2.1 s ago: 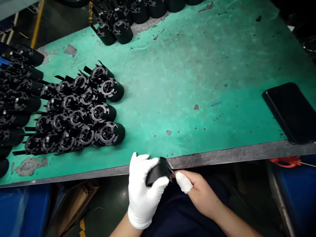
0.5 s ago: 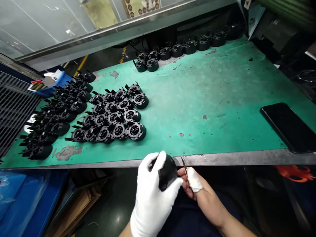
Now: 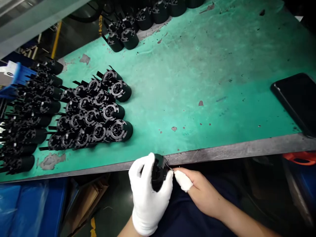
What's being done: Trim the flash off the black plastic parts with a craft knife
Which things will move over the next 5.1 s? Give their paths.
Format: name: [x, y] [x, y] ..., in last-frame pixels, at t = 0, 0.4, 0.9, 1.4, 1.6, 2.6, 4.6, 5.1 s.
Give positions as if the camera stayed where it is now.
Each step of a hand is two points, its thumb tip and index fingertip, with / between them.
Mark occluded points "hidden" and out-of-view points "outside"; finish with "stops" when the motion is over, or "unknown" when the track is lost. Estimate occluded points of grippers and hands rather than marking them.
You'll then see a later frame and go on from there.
round black plastic part: [129, 38] [129, 38] [129, 38] [129, 38] [129, 38] [129, 38] [129, 38] [123, 40]
left hand: [166, 171]/[152, 155] [166, 172]/[162, 166] [166, 171]/[162, 167] [167, 170]/[162, 169] [168, 173]/[166, 175] [168, 174]/[167, 179] [42, 101]/[47, 105] [91, 35]/[89, 41]
right hand: [177, 177]/[169, 180] [176, 173]/[170, 178] [175, 171]/[170, 178] [175, 170]/[171, 180] [176, 172]/[171, 177] [174, 169]/[172, 180] unknown

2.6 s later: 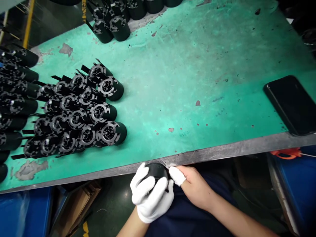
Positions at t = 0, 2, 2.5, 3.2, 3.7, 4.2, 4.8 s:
craft knife: [167, 167] hidden hidden [205, 141] [172, 127] [180, 106] [180, 90]
round black plastic part: [120, 28] [120, 28] [112, 30] [156, 127] [165, 127] [165, 131] [164, 127]
left hand: [166, 177]/[165, 183] [9, 99]/[16, 104] [71, 20]/[69, 27] [145, 149]/[141, 141] [165, 137]/[142, 114] [149, 139]/[147, 112] [164, 138]/[142, 118]

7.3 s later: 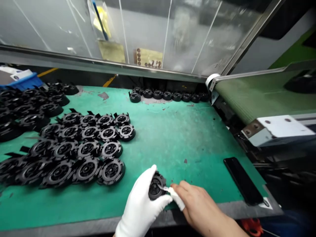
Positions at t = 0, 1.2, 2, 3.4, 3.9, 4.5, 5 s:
craft knife: [166, 189] [172, 188] [171, 186] [186, 166] [188, 168] [184, 175] [161, 195]
round black plastic part: [157, 187] [160, 185] [161, 186] [153, 183] [154, 183] [151, 191] [152, 193]
left hand: [164, 190]/[155, 167] [174, 199]/[158, 168] [176, 200]/[159, 167] [153, 194]/[148, 163] [159, 190]/[148, 166] [157, 209]/[149, 170] [165, 208]/[148, 170]
right hand: [187, 201]/[170, 187] [188, 199]/[175, 188] [189, 195]/[175, 185] [191, 185]/[181, 169] [188, 183]/[183, 172] [189, 193]/[181, 179] [177, 202]/[166, 191]

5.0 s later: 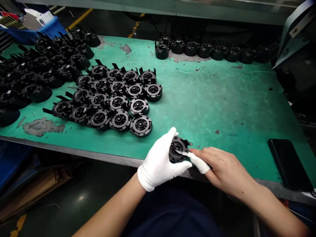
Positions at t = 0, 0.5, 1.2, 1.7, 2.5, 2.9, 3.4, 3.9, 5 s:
craft knife: [185, 153] [186, 145] [188, 151] [187, 151] [189, 153] [189, 154] [189, 151] [195, 144] [195, 151]
left hand: [189, 164]/[175, 129] [190, 164]/[174, 129] [192, 167]/[175, 131] [193, 166]/[176, 131] [196, 168]/[178, 135] stops
right hand: [201, 162]/[190, 152] [201, 156]/[191, 146] [205, 164]/[197, 164] [199, 162]/[197, 164] [208, 167]/[195, 165] [209, 164]/[192, 153] [207, 161]/[196, 149] [213, 157]/[199, 144] [215, 160]/[198, 150]

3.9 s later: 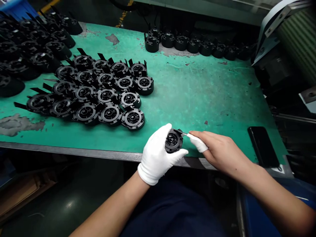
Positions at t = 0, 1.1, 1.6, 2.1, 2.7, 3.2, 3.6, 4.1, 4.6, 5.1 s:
craft knife: [186, 134] [186, 141] [185, 146] [183, 139] [187, 142] [184, 147] [182, 141] [185, 138] [185, 143] [182, 149]
left hand: [186, 154]/[170, 126] [186, 155]/[169, 125] [187, 155]/[169, 126] [185, 159]/[164, 132] [187, 154]/[172, 125] [189, 155]/[171, 128] [185, 156]/[166, 135] [185, 151]/[166, 122] [184, 149]/[169, 125] [184, 149]/[169, 125]
right hand: [202, 145]/[189, 134] [204, 147]/[189, 140] [202, 157]/[188, 147] [191, 150]/[184, 141] [202, 152]/[189, 143] [202, 160]/[187, 147] [189, 154]/[180, 149] [198, 147]/[186, 138] [199, 153]/[185, 146] [196, 158]/[183, 150]

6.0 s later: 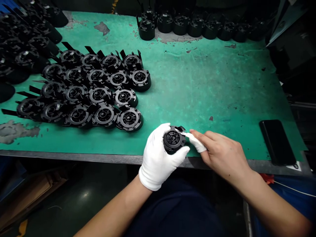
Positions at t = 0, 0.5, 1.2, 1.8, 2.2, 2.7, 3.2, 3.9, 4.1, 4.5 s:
craft knife: [186, 134] [189, 142] [186, 142] [185, 140] [192, 137] [189, 151] [188, 148] [204, 141] [193, 136] [185, 132]
round black plastic part: [173, 140] [174, 139] [171, 135] [172, 135] [173, 137] [177, 141] [178, 141] [170, 134] [171, 133] [174, 135]
left hand: [186, 148]/[171, 129] [190, 147]/[174, 133] [177, 150]/[177, 119] [177, 151]/[178, 120] [185, 153]/[177, 122] [192, 155]/[174, 125] [192, 155]/[175, 125] [177, 141]/[167, 113] [187, 144]/[167, 114] [180, 143]/[174, 115]
right hand: [197, 142]/[189, 132] [205, 153]/[197, 143] [204, 145]/[192, 139] [202, 141]/[190, 136] [209, 144]/[198, 138] [204, 163]/[189, 151] [206, 159]/[190, 148] [224, 153]/[204, 145] [212, 144]/[198, 137] [203, 134]/[190, 128]

